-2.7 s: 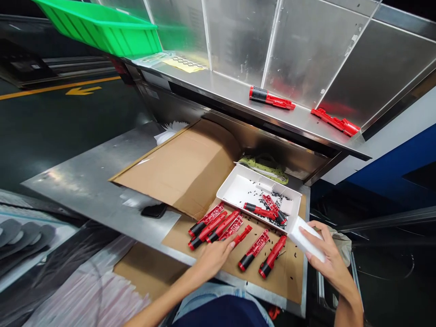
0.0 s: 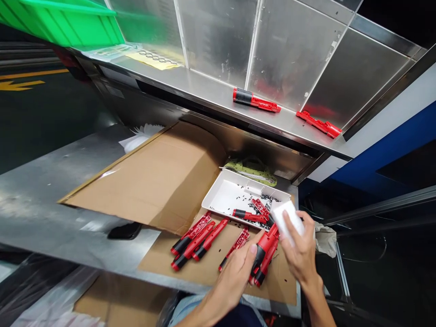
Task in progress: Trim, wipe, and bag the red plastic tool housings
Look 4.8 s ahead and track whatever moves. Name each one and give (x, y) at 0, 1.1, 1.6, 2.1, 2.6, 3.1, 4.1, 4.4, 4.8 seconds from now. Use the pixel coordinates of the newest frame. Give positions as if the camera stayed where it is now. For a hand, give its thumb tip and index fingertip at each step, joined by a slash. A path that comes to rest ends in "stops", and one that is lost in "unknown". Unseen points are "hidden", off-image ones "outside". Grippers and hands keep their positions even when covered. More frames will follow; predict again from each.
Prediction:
white sponge block: (287, 221) (293, 229) (295, 231) (296, 223) (280, 242) (283, 245) (294, 249) (289, 244) (308, 226)
red and black tool housing: (264, 249) (283, 268) (282, 256) (283, 254) hidden hidden hidden hidden hidden
left hand: (258, 245)/(267, 238) (259, 242)/(267, 239) (255, 237)/(263, 233) (251, 238)/(259, 234) (252, 244)/(263, 255) (249, 248)/(260, 265) (240, 245)/(250, 240) (240, 248)/(250, 239) (240, 250)/(252, 241)
right hand: (278, 243)/(275, 220) (292, 244)/(288, 222) (292, 242)/(286, 222) (293, 237)/(289, 218) (294, 259)/(272, 245) (286, 261)/(267, 249) (290, 259)/(296, 238) (286, 250)/(286, 229) (314, 233)/(313, 208)

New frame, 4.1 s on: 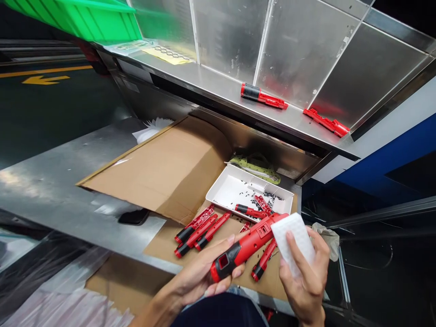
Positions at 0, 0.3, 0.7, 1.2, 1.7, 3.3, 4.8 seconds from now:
white sponge block: (293, 242) (288, 236) (309, 221) (298, 214) (307, 221) (308, 221) (300, 214)
red and black tool housing: (247, 246) (246, 248) (253, 249) (252, 247) (252, 247) (258, 252) (265, 259)
left hand: (240, 233)/(250, 231) (240, 236)/(251, 231) (239, 237)/(252, 233) (241, 240)/(252, 234) (237, 236)/(249, 235) (246, 242)/(259, 236) (249, 250)/(268, 245)
right hand: (289, 252)/(295, 230) (285, 242)/(286, 222) (315, 228)/(315, 205) (288, 237)/(285, 211) (303, 232)/(316, 208) (284, 226)/(319, 203) (308, 226)/(312, 203)

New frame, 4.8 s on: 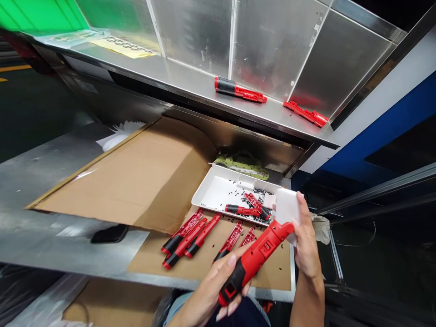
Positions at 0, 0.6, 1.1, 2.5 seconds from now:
white sponge block: (287, 209) (276, 221) (272, 223) (294, 245)
red and black tool housing: (255, 259) (258, 260) (258, 257) (278, 252)
left hand: (237, 254)/(258, 244) (241, 256)/(259, 247) (241, 255)/(256, 246) (242, 240)/(249, 232)
right hand: (294, 220)/(297, 196) (293, 221)/(287, 205) (287, 217)/(278, 206) (304, 237)/(306, 224)

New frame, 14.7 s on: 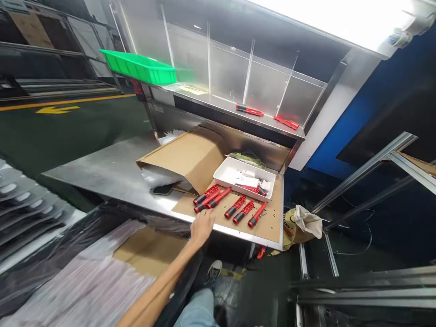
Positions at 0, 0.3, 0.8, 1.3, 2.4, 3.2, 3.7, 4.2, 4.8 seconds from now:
white sponge block: (247, 181) (247, 181) (251, 181) (256, 175) (248, 171) (252, 161) (249, 165) (243, 171) (242, 170)
red and black tool housing: (219, 198) (219, 198) (224, 207) (212, 206) (240, 187) (239, 189) (240, 181) (244, 174) (244, 172)
left hand: (214, 217)/(215, 212) (215, 203)/(217, 198) (217, 210)/(220, 205) (209, 201)/(211, 203) (233, 174)/(240, 180) (231, 173)/(243, 180) (226, 169)/(242, 178) (243, 181)/(245, 173) (240, 186)/(244, 177)

